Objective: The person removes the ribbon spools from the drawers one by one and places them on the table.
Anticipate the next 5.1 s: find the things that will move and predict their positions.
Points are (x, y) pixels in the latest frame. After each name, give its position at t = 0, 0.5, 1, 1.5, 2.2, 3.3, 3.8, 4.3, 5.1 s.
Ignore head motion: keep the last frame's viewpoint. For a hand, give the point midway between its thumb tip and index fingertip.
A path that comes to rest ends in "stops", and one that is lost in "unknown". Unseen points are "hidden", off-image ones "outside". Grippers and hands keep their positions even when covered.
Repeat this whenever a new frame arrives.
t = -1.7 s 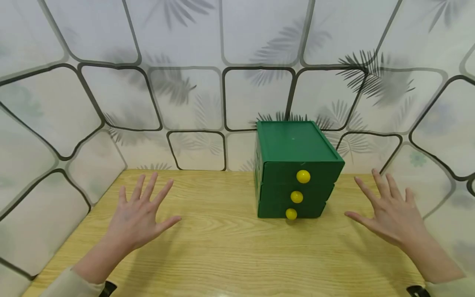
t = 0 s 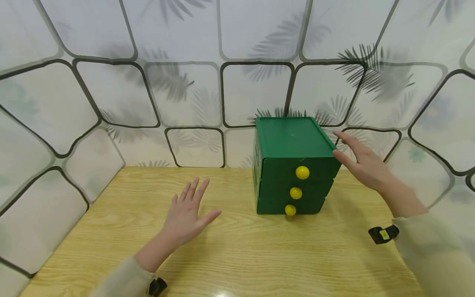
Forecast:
green drawer with yellow knob: (302, 168) (302, 168) (302, 168) (302, 168) (302, 168) (302, 169) (306, 177) (311, 188) (319, 208)
cream ribbon spool: hidden hidden hidden hidden hidden hidden (277, 162) (280, 166) (283, 177)
red ribbon spool: hidden hidden hidden hidden hidden hidden (304, 161) (308, 165) (315, 176)
left hand: (214, 195) (236, 197) (265, 200) (292, 188) (307, 176) (311, 178) (315, 186) (321, 197) (332, 220)

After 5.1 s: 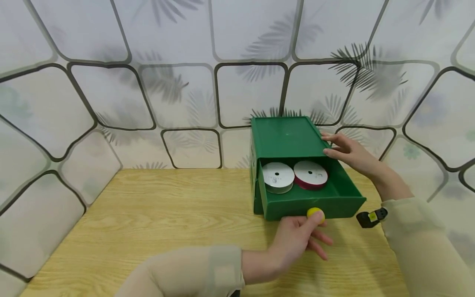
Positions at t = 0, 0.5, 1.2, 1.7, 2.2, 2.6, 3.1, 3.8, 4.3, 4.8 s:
green drawer with yellow knob: (313, 207) (317, 218) stops
cream ribbon spool: (278, 177) (279, 184) (279, 184) (279, 184) (279, 184) (279, 184) (279, 184) (279, 184) (280, 184) (281, 187)
left hand: (326, 219) (329, 231) (310, 251) (265, 248) (240, 198) (250, 167) (276, 164) (290, 183) (289, 186) (287, 189)

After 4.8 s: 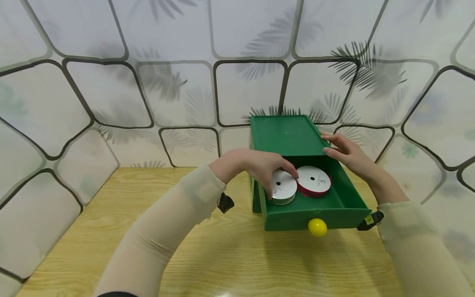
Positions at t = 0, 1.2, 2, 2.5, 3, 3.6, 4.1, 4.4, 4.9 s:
cream ribbon spool: (281, 186) (283, 189) (284, 186) (279, 172) (266, 153) (235, 157) (209, 169) (195, 175) (183, 184)
left hand: (286, 188) (290, 190) (291, 186) (286, 172) (271, 153) (239, 157) (214, 167) (199, 174) (188, 183)

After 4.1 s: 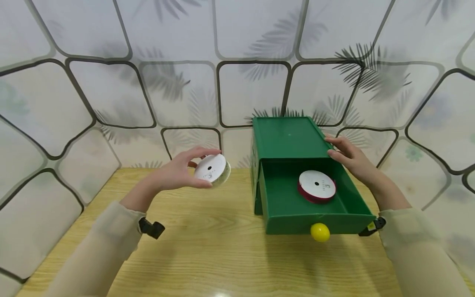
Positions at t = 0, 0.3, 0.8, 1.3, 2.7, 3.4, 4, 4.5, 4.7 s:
cream ribbon spool: (212, 170) (198, 176) (185, 185) (180, 190) (176, 194) stops
left hand: (217, 169) (202, 175) (190, 184) (184, 188) (181, 191) (205, 175) (250, 168) (297, 173) (307, 180)

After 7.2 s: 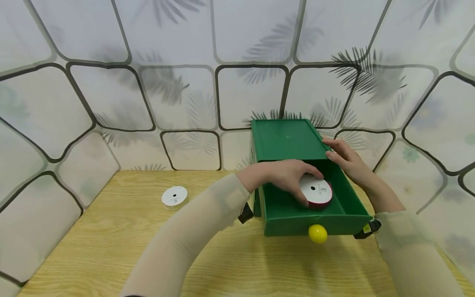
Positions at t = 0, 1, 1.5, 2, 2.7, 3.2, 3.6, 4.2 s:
red ribbon spool: (314, 190) (308, 182) (294, 171) (270, 169) (233, 180) (216, 186) (206, 189) (204, 193)
left hand: (316, 190) (311, 182) (296, 171) (273, 169) (236, 181) (220, 187) (209, 189) (207, 193)

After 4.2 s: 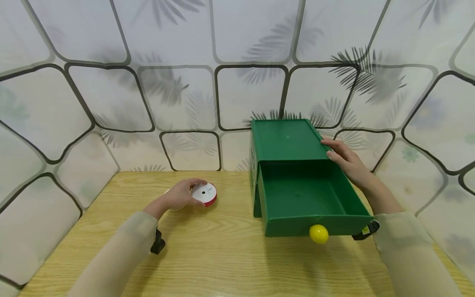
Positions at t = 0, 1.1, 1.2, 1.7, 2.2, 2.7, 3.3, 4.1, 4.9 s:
green drawer with yellow knob: (317, 225) (317, 225) (317, 225) (317, 225) (317, 225) (317, 225) (317, 225) (316, 224) (313, 215)
left hand: (207, 194) (209, 197) (211, 195) (231, 198) (252, 225) (281, 255) (310, 251) (322, 241) (321, 226)

